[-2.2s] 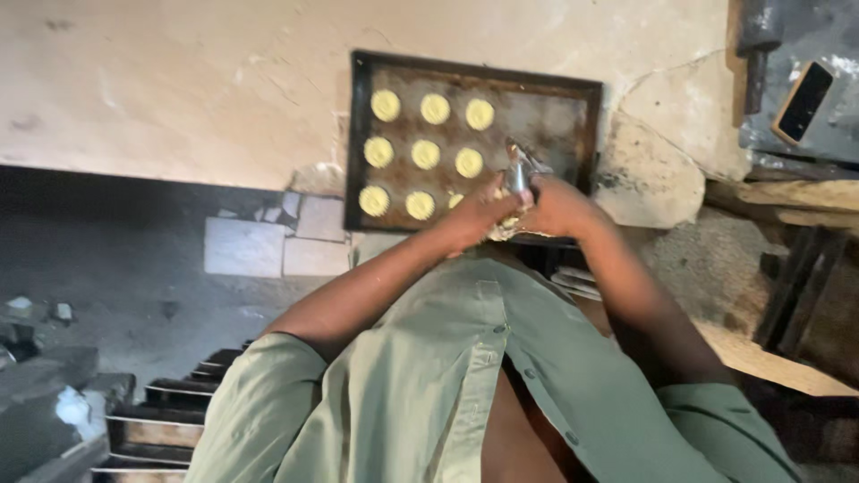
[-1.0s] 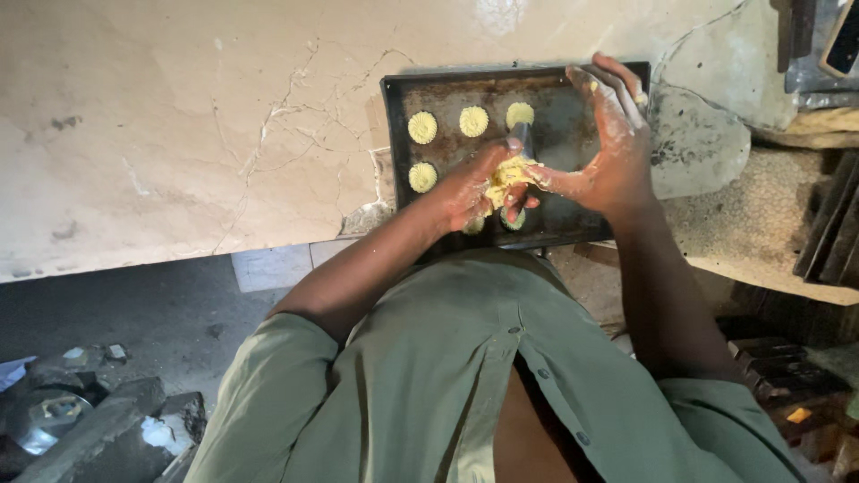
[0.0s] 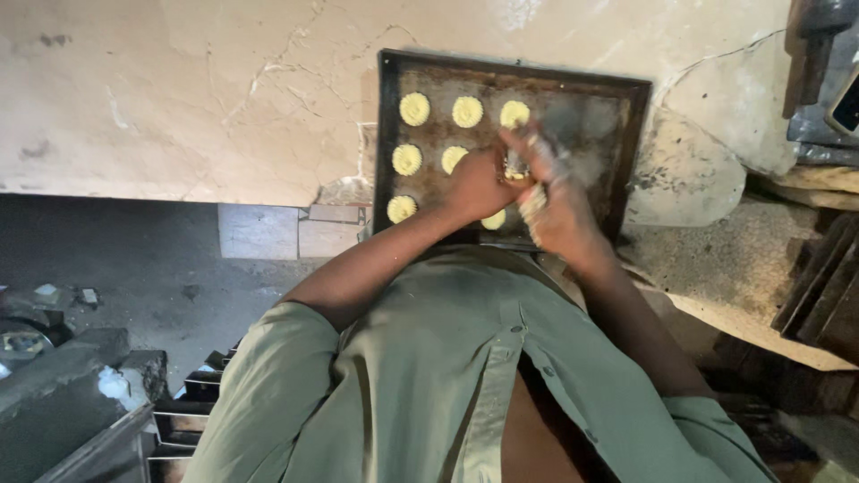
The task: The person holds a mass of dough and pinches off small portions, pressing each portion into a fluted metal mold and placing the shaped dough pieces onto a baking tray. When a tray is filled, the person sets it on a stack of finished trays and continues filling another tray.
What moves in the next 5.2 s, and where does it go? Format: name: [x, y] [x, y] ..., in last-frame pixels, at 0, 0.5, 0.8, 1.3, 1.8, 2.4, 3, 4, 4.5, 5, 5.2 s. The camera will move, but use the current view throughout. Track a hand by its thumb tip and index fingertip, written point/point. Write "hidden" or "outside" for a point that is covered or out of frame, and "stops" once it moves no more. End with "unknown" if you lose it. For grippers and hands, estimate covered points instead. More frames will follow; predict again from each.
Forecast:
fluted metal nozzle mold: [515, 161] [576, 193] [584, 223] hidden hidden [584, 173] [576, 214] [285, 165] [204, 148] [244, 90] [242, 106]
left hand: [537, 185]/[504, 159] [596, 223]/[585, 195] [580, 203]/[596, 209] [577, 187]/[586, 192] [577, 148]/[592, 161] [584, 162]/[608, 167] [571, 208]/[591, 228] [275, 160]/[308, 169] [182, 148]/[211, 147] [229, 91]/[260, 102] [231, 104]/[262, 116]
right hand: [522, 185]/[526, 134] [607, 207]/[601, 197] [599, 211]/[610, 210] [581, 203]/[588, 186] [600, 158]/[600, 149] [599, 182]/[601, 159] [603, 228]/[620, 157] [305, 165]/[291, 118] outside outside outside

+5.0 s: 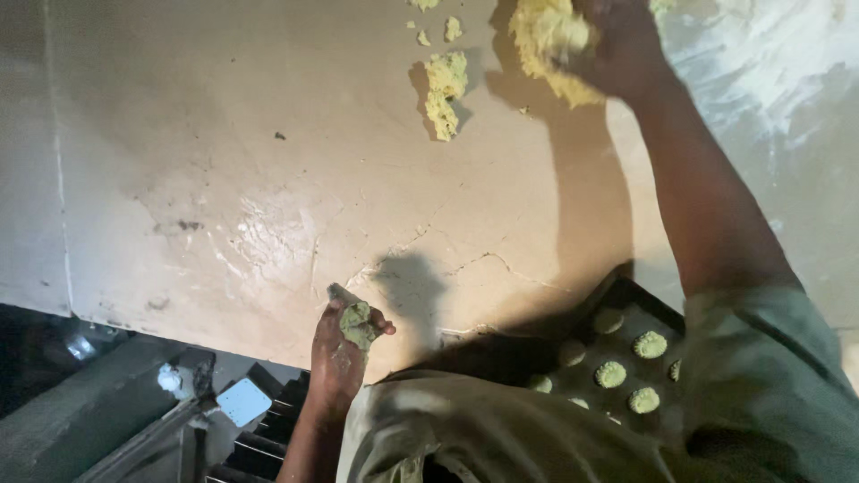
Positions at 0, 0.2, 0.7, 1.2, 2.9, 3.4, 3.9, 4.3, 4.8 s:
fluted metal nozzle mold: [344, 299] [338, 304] [304, 304] [244, 329] [341, 289] [350, 294] [262, 329] [258, 247] [488, 400]
large yellow dough mass: [557, 43] [593, 75] [405, 106] [422, 154] [689, 131] [487, 181] [373, 209] [348, 281] [447, 479]
left hand: [331, 305]/[356, 308] [330, 306]/[354, 311] [297, 310]/[321, 314] [234, 336]/[265, 337] [334, 295]/[352, 298] [352, 302]/[365, 304] [254, 335]/[285, 332] [251, 255]/[283, 224] [470, 404]/[508, 428]
right hand: [556, 52]/outside [661, 65]/[696, 18] [352, 158]/[360, 89] [470, 98]/[491, 47] [631, 127]/[662, 114] [509, 179]/[546, 129] [375, 237]/[371, 183] [386, 264]/[355, 240] [512, 411]/[503, 384]

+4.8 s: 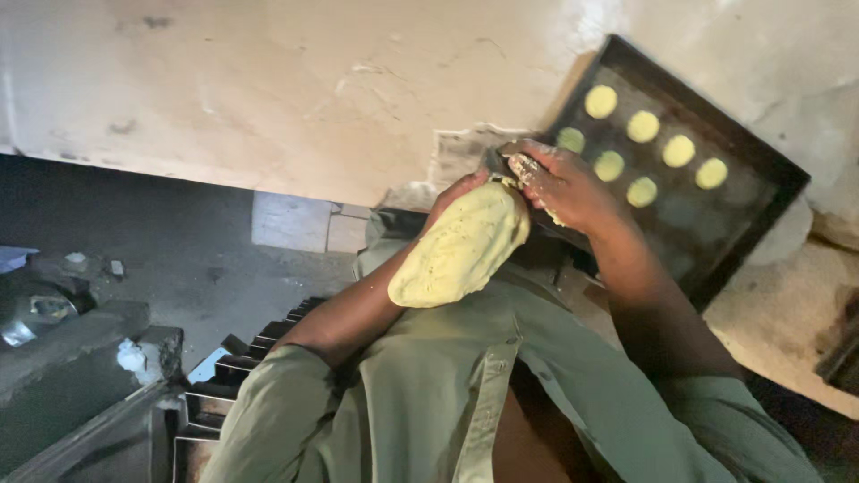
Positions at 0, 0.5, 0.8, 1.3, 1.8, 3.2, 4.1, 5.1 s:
dark metal baking tray: [660, 168] [660, 168] [622, 178] [543, 175] stops
fluted metal nozzle mold: [494, 162] [655, 224] [661, 240] [589, 206] [599, 200] [585, 253] hidden hidden
large yellow dough mass: [462, 244] [618, 288] [620, 300] [557, 252] [607, 252] [585, 321] [660, 222] [622, 286]
left hand: [477, 166]/[517, 180] [641, 238]/[666, 259] [650, 246]/[667, 269] [584, 202]/[593, 215] [603, 217]/[621, 222] [582, 253]/[607, 261] [665, 182]/[690, 201] [627, 241]/[652, 259]
right hand: [519, 166]/[506, 154] [675, 288]/[698, 237] [748, 240]/[768, 224] [646, 211]/[652, 195] [620, 210]/[613, 200] [606, 256]/[595, 237] [689, 201]/[677, 188] [631, 235]/[638, 230]

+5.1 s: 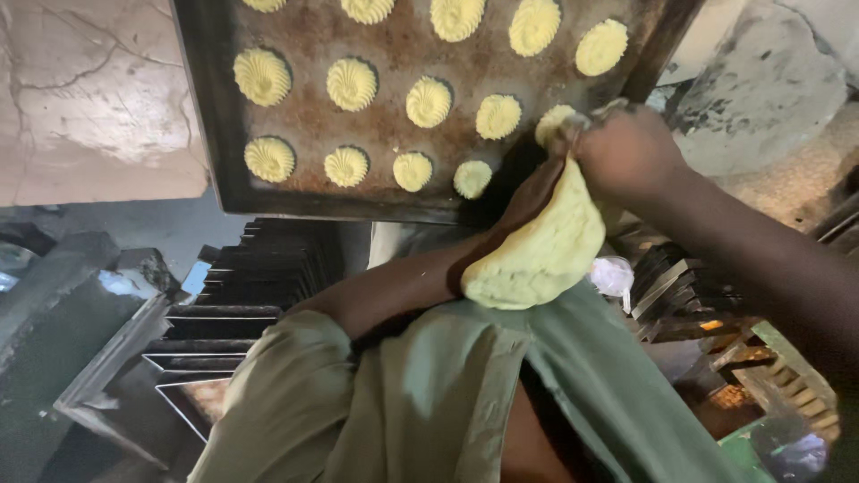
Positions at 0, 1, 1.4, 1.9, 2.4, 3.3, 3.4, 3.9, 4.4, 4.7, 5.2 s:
dark metal baking tray: [429, 87] [429, 87] [429, 87] [429, 87] [429, 87] [423, 45] [406, 39] [462, 188] [429, 311] [437, 303] [434, 300]
fluted metal nozzle mold: hidden hidden hidden hidden [583, 252] [489, 214] [481, 227] [511, 318] [503, 297] [496, 277] [445, 332]
large yellow dough mass: [542, 248] [521, 282] [520, 279] [575, 354] [460, 293] [373, 249] [371, 261] [437, 340] [444, 328] [426, 307] [388, 331]
left hand: [566, 163]/[601, 178] [538, 203]/[577, 206] [568, 216]/[607, 217] [649, 354]/[681, 296] [567, 265]/[578, 282] [480, 212]/[482, 279] [476, 217]/[477, 287] [500, 329]/[487, 329] [486, 314]/[461, 308] [471, 301]/[440, 285] [440, 332]/[405, 339]
right hand: [572, 153]/[585, 141] [578, 212]/[569, 174] [590, 301]/[598, 255] [656, 376]/[719, 357] [579, 293]/[673, 201] [563, 159]/[571, 163] [536, 170]/[543, 168] [422, 294]/[430, 290] [424, 329]/[418, 334] [406, 320]/[401, 322] [334, 285]/[335, 281]

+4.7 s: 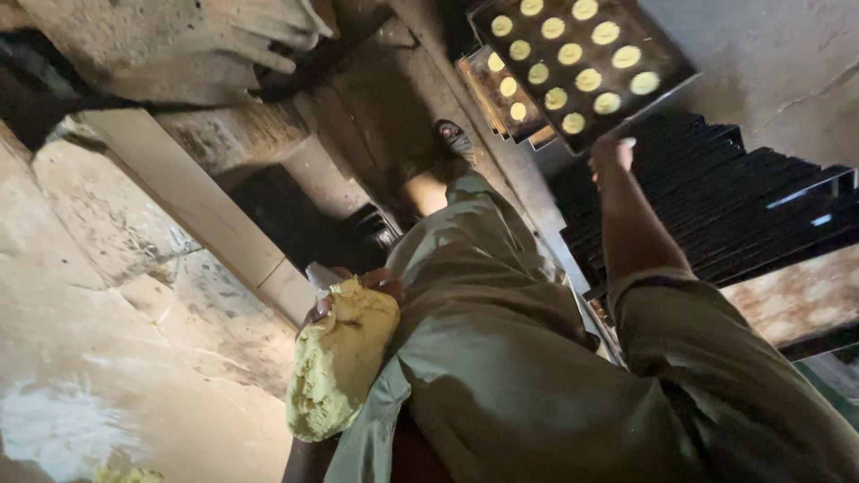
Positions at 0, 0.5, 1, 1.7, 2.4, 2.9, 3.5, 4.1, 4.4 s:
dark metal baking tray: [792, 298] [792, 298] [775, 301] [854, 279] [306, 30] [238, 258] [241, 355] stops
fluted metal nozzle mold: [322, 278] [382, 304] [482, 328] [473, 324] [342, 386] [250, 429] [290, 365] [283, 375] [280, 379]
large yellow dough mass: [341, 360] [373, 376] [451, 396] [459, 397] [295, 400] [299, 417] [330, 346] [288, 372] [280, 374]
left hand: [337, 307]/[374, 290] [372, 323]/[425, 312] [465, 347]/[494, 334] [468, 339]/[506, 330] [246, 361]/[278, 335] [255, 434]/[230, 386] [287, 365]/[282, 346] [275, 386]/[260, 378] [275, 387]/[256, 380]
right hand: [580, 132]/[598, 126] [525, 258]/[530, 250] [689, 312]/[665, 305] [776, 317]/[765, 310] [444, 139]/[458, 136] [192, 160]/[188, 155] [192, 311]/[182, 326] [266, 382]/[262, 374] [269, 380]/[265, 368]

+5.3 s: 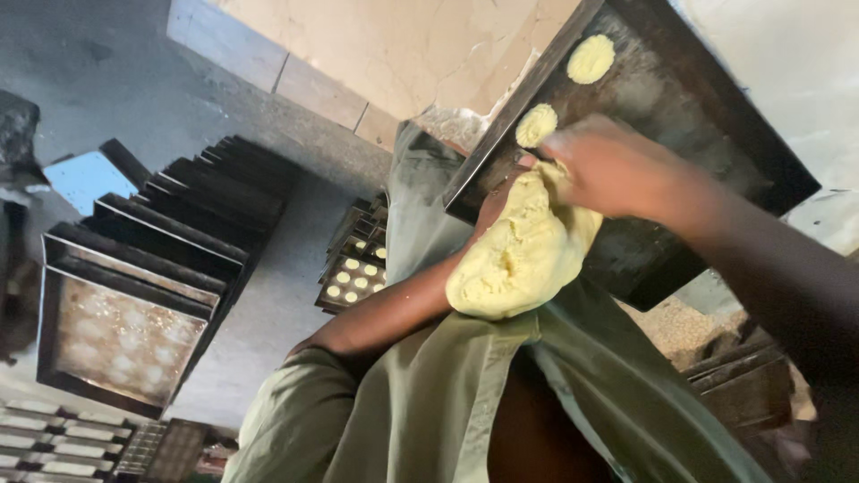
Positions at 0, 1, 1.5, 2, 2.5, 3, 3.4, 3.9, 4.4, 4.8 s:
fluted metal nozzle mold: hidden [602, 180] [619, 116] [601, 149] [570, 196] [594, 199] [615, 202] [631, 172] [648, 143] [604, 180]
large yellow dough mass: [521, 248] [553, 261] [594, 213] [572, 236] [539, 273] [518, 290] [565, 285] [592, 241] [624, 231] [589, 261]
left hand: [523, 170]/[544, 181] [599, 181]/[614, 195] [646, 122]/[662, 140] [607, 159]/[622, 175] [573, 193]/[589, 206] [542, 218]/[559, 223] [605, 216]/[619, 219] [655, 172]/[661, 205] [668, 147]/[689, 174] [625, 176]/[648, 196]
right hand: [555, 196]/[546, 160] [616, 215]/[624, 176] [645, 145]/[648, 122] [623, 184]/[620, 164] [591, 225]/[588, 193] [541, 203]/[545, 192] [617, 258]/[635, 206] [649, 210]/[647, 170] [663, 160]/[666, 161] [622, 193]/[621, 184]

